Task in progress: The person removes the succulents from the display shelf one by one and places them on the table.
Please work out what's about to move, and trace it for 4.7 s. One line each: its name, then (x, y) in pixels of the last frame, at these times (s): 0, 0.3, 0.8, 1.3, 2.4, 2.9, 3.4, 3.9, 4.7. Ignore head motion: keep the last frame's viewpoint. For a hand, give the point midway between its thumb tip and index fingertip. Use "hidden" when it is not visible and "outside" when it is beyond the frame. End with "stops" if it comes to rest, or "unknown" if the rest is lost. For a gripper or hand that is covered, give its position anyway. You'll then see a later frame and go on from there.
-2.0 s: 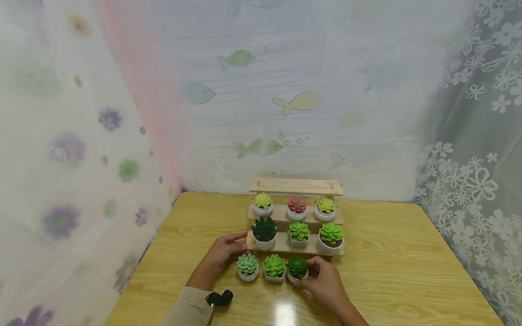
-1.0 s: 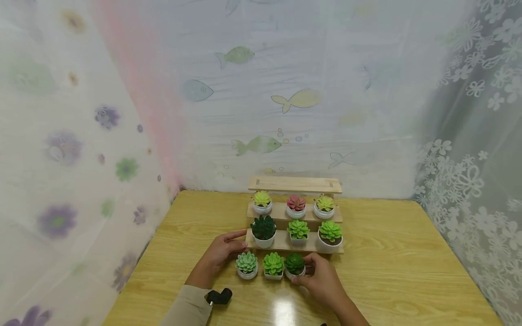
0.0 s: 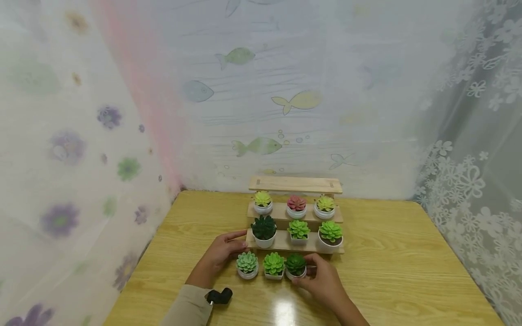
right hand: (294, 270) (294, 268) (298, 262) (305, 248) (324, 210) (326, 203) (323, 205) stops

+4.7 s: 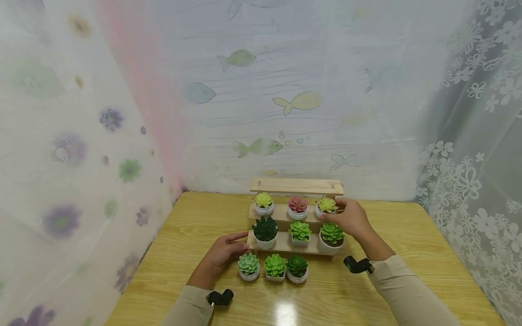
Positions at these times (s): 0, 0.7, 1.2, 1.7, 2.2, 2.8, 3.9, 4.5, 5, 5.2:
yellow-green red-tipped succulent in white pot: (326, 208) (326, 207) (328, 214) (329, 228) (328, 249) (325, 264) (320, 270) stops
right hand: (324, 208) (326, 205) (326, 212) (328, 225) (324, 248) (323, 264) (318, 270) stops

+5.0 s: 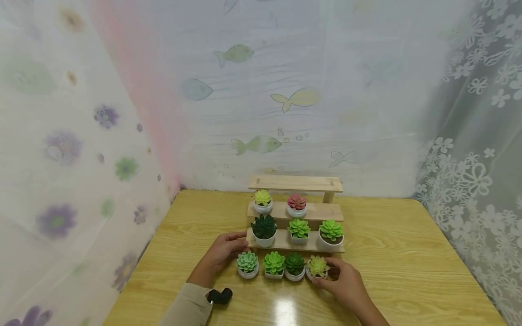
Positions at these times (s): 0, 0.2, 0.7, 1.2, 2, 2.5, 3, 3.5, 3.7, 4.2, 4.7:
right hand: (315, 269) (314, 269) (316, 268) (323, 264) (314, 230) (308, 214) (304, 207) (297, 204) stops

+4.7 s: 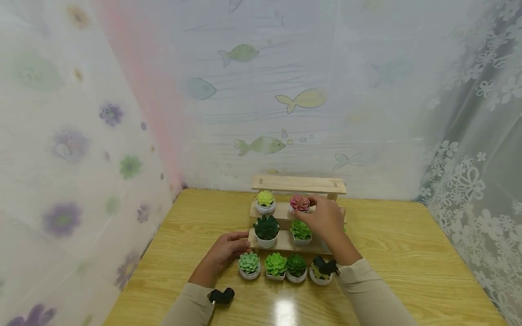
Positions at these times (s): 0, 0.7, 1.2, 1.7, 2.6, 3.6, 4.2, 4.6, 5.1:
pink succulent in white pot: (300, 206) (308, 213) (312, 223) (319, 237) (341, 261) (348, 271) (345, 273) (345, 273) (341, 275)
right hand: (296, 205) (303, 213) (308, 224) (314, 237) (334, 257) (344, 269) (341, 272) (342, 271) (345, 263)

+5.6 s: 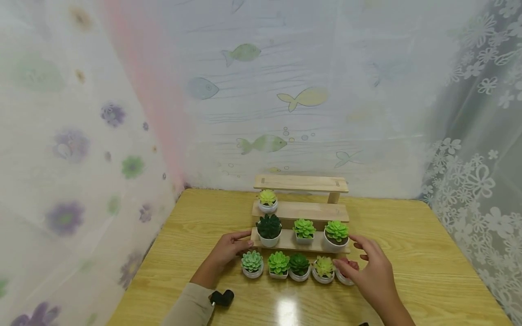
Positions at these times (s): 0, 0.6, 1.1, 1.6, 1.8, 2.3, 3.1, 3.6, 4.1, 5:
pale yellow succulent in white pot: (268, 201) (268, 201) (268, 201) (268, 201) (268, 201) (268, 201) (266, 200) (265, 200) (269, 199) (285, 209)
right hand: (337, 247) (319, 231) (308, 218) (293, 205) (287, 203) (276, 201) (265, 201) (265, 201) (268, 200) (283, 211)

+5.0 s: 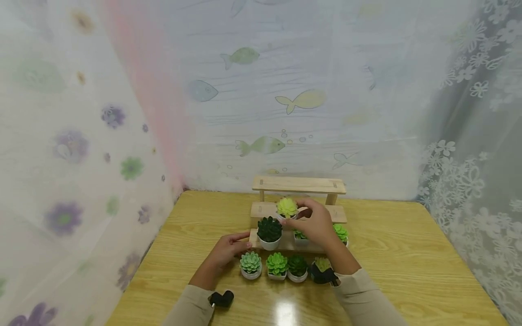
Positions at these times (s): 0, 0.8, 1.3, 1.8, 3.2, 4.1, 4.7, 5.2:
pale yellow succulent in white pot: (286, 210) (283, 244) (278, 268) (273, 286) (264, 292) stops
right hand: (285, 211) (282, 245) (277, 271) (272, 289) (264, 300) (265, 296) (275, 291) (294, 265)

